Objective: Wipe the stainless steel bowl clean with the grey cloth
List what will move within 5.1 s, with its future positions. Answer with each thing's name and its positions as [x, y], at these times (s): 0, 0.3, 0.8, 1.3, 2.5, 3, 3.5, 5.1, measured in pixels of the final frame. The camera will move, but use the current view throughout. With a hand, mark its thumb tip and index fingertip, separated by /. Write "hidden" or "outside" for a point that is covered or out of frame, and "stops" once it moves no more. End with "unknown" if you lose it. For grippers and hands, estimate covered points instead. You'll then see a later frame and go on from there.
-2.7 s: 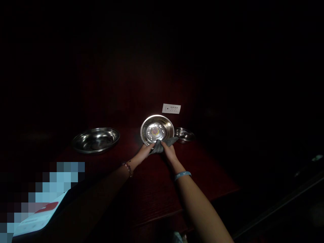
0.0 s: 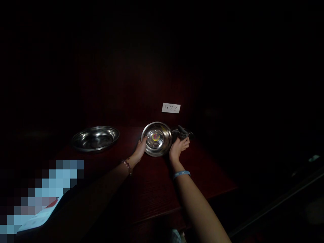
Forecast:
grey cloth: [180, 133] [164, 137] [161, 139] [151, 143] [159, 136] [161, 137] [160, 140] [151, 141]
right hand: [180, 138]/[183, 132] [164, 140]/[164, 131] [162, 144]/[161, 138] [152, 146]/[150, 145] [157, 144]/[162, 133] [158, 143]/[163, 140] [157, 143]/[162, 148] [150, 144]/[150, 136]

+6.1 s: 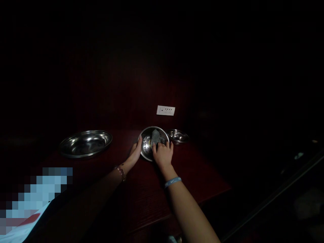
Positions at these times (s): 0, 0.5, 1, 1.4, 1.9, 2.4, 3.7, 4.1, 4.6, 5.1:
grey cloth: [156, 138] [149, 149] [144, 145] [144, 145] [146, 141] [147, 139] [156, 143] [146, 150] [145, 140] [146, 139]
right hand: [154, 143]/[158, 143] [150, 144]/[152, 151] [142, 149]/[141, 146] [141, 151]/[143, 141] [147, 149]/[145, 139] [148, 147]/[148, 138] [157, 144]/[157, 147] [148, 146]/[147, 149] [141, 151]/[143, 143] [145, 149]/[144, 141]

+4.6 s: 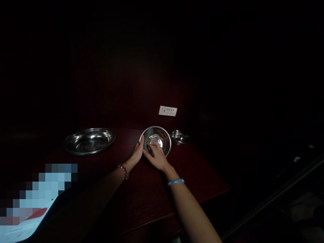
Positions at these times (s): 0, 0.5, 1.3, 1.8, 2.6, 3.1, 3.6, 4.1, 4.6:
grey cloth: [147, 140] [148, 139] [157, 138] [157, 145] [149, 138] [156, 137] [158, 138] [156, 143] [148, 145]
left hand: [143, 135]/[149, 142] [145, 135]/[150, 141] [148, 136]/[151, 144] [144, 136]/[149, 143] [144, 135]/[148, 142] [147, 136]/[151, 143] [148, 141]/[150, 146] [144, 139]/[146, 144] [145, 138]/[147, 142]
right hand: [143, 151]/[145, 143] [147, 149]/[146, 141] [157, 145]/[159, 137] [155, 144]/[158, 149] [146, 150]/[148, 140] [157, 149]/[158, 138] [159, 147]/[161, 140] [157, 146]/[158, 149] [151, 149]/[149, 147]

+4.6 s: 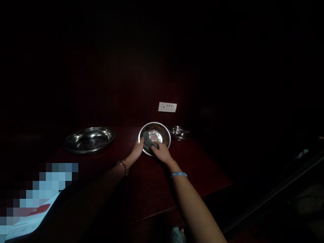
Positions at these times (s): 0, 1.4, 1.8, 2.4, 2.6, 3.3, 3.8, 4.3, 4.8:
grey cloth: [148, 142] [156, 139] [152, 141] [152, 141] [153, 143] [154, 143] [148, 143] [146, 141] [152, 138]
right hand: [151, 146]/[150, 144] [159, 142]/[160, 133] [149, 148]/[155, 136] [154, 142]/[154, 138] [157, 141]/[156, 137] [158, 139]/[156, 135] [150, 147]/[148, 144] [144, 148]/[143, 139] [151, 143]/[152, 134]

